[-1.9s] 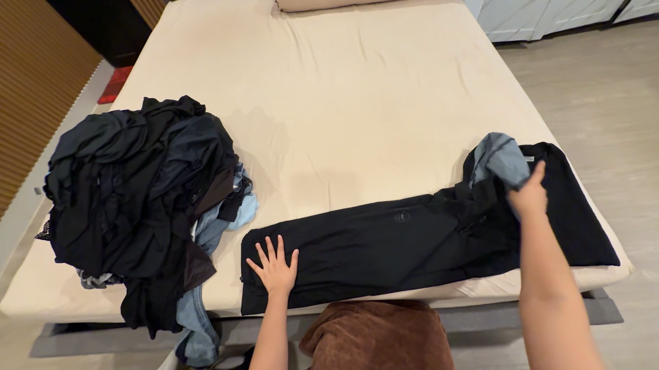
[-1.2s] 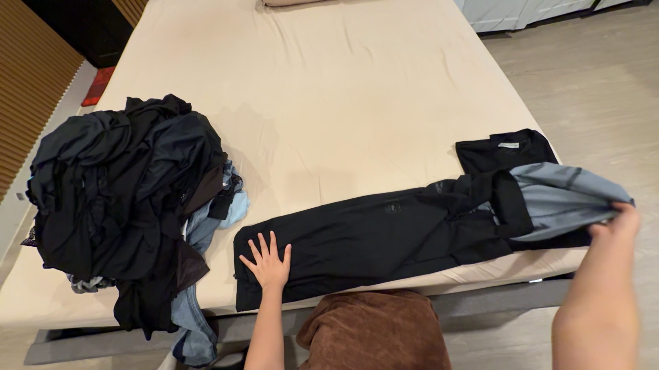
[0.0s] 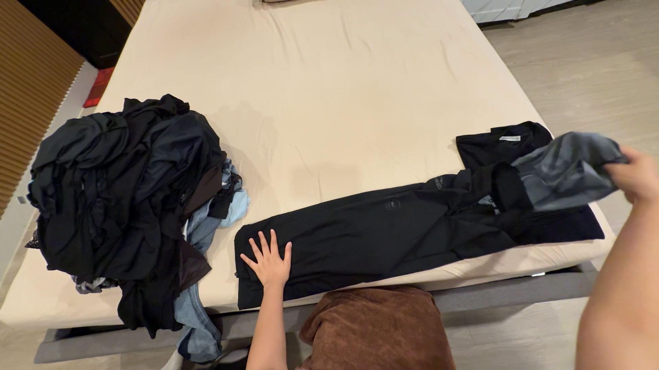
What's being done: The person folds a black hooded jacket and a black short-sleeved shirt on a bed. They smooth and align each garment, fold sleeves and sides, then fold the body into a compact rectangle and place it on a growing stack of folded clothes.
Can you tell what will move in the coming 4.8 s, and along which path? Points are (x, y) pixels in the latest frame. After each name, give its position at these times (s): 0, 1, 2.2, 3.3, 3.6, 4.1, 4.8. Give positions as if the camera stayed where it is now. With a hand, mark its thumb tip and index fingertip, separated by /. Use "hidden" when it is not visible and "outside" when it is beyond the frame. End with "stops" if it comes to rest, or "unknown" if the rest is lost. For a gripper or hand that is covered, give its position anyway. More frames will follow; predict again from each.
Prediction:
black hooded jacket: (407, 228) (405, 227) (399, 216) (393, 216) (393, 215) (392, 217) (356, 232)
right hand: (601, 157)/(600, 148) (578, 191)/(588, 187) (595, 153)/(606, 148) (455, 202)/(478, 182) (497, 197)/(529, 192) (547, 143)/(555, 151) (376, 204)/(380, 203)

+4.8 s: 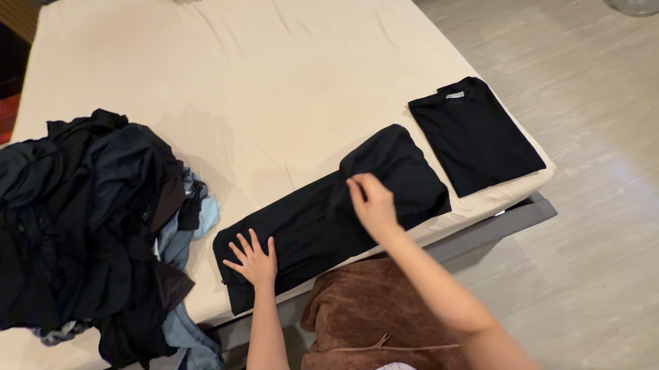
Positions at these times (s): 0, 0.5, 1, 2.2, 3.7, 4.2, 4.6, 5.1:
black hooded jacket: (335, 214) (324, 219) (324, 229) (328, 220) (340, 219) (356, 210) (313, 227) (305, 234)
left hand: (270, 239)/(249, 228) (318, 240)/(305, 223) (301, 218)/(282, 207) (337, 217)/(317, 199) (412, 202)/(397, 183) (398, 187)/(387, 165) (262, 231)/(285, 217) (253, 252)/(257, 250)
right hand: (350, 181)/(354, 179) (308, 222)/(311, 218) (353, 175)/(355, 154) (357, 195)/(359, 176) (422, 183)/(420, 182) (397, 166)/(399, 156) (274, 254)/(289, 206) (256, 289)/(256, 255)

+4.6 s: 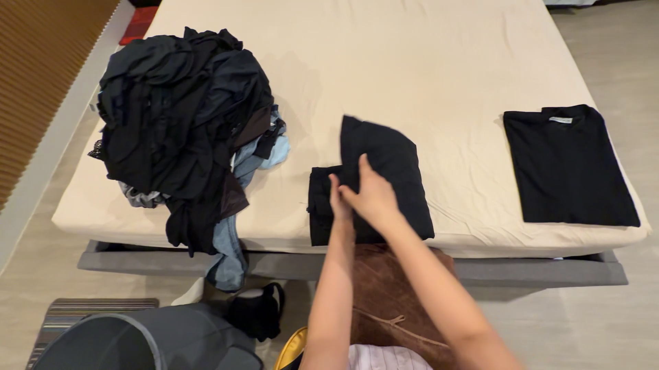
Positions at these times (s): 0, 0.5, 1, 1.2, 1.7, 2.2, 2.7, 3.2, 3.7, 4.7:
black hooded jacket: (379, 185) (364, 193) (360, 195) (360, 195) (360, 195) (363, 196) (363, 202) (440, 197) (606, 155) (591, 164)
left hand: (332, 173)/(354, 169) (314, 191)/(317, 193) (352, 185)/(340, 160) (354, 188)/(343, 165) (352, 188)/(344, 166) (330, 206)/(302, 201) (330, 209)/(320, 208) (399, 185)/(395, 179) (562, 114)/(558, 99) (627, 156)/(654, 123)
right hand: (344, 191)/(369, 156) (311, 219)/(319, 193) (358, 168)/(366, 142) (360, 178)/(369, 155) (361, 181)/(371, 161) (399, 192)/(425, 185) (401, 208)/(405, 203) (480, 218)/(480, 206) (602, 198)/(629, 197) (618, 172)/outside

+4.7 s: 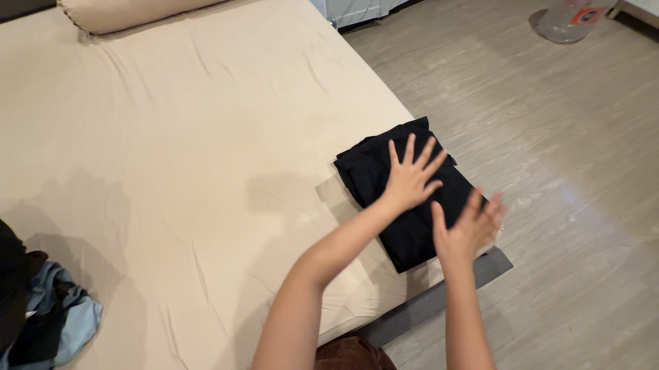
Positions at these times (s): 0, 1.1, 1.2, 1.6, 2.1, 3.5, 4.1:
left hand: (437, 184)/(441, 150) (354, 236)/(345, 201) (322, 262)/(308, 230) (253, 351)/(227, 327) outside outside outside
right hand: (435, 208)/(479, 190) (414, 245)/(443, 224) (394, 265)/(423, 240) (292, 336)/(302, 297) outside/(242, 335) outside outside

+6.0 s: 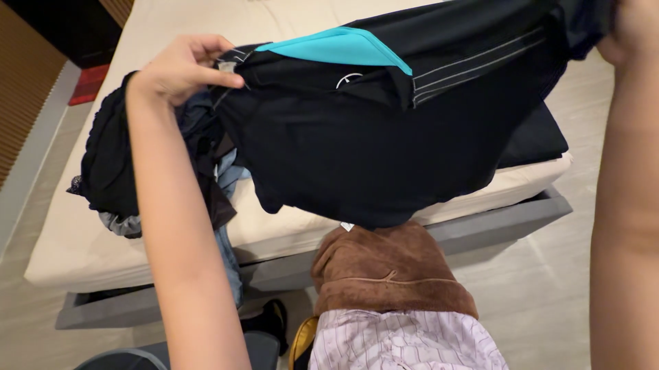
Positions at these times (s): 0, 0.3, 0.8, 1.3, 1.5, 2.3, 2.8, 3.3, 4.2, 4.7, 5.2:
black T-shirt with teal collar: (381, 123) (397, 115) (402, 136) (394, 158) (393, 162) (392, 187) (401, 188) (403, 192) (404, 143) stops
left hand: (235, 82)/(238, 63) (246, 29)/(244, 17) (317, 37)/(311, 39) (321, 86)/(317, 88) (320, 94)/(314, 98) (330, 142)/(324, 145) (329, 169)/(325, 172) (328, 174)/(329, 171) (302, 72)/(296, 77) (362, 99)/(343, 74) (409, 215)/(407, 215)
right hand: outside (622, 6)/outside (487, 90)/(504, 78) (467, 124)/(479, 120) (473, 130)/(481, 127) (445, 176)/(450, 172) (445, 191)/(449, 187) (454, 192)/(456, 186) (488, 50)/(483, 53) (433, 68)/(443, 60) (479, 184)/(488, 176)

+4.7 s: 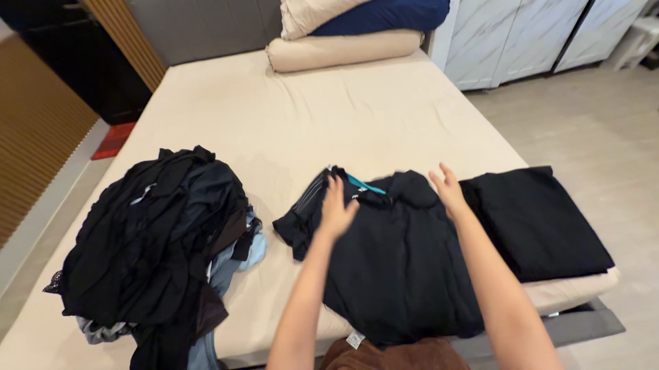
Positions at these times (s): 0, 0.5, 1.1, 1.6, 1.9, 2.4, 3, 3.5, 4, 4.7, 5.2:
black T-shirt with teal collar: (396, 257) (396, 257) (397, 262) (400, 276) (392, 286) (394, 300) (402, 321) (397, 334) (387, 322) stops
left hand: (356, 204)/(336, 177) (411, 342)/(408, 340) (392, 339)/(398, 344) (345, 353)/(354, 342) (325, 359)/(330, 348) outside outside outside outside outside outside
right hand: (431, 173)/(441, 164) (493, 309)/(502, 299) (478, 332)/(474, 332) (496, 353)/(488, 350) (493, 367)/(485, 367) outside outside outside outside outside outside/(487, 365)

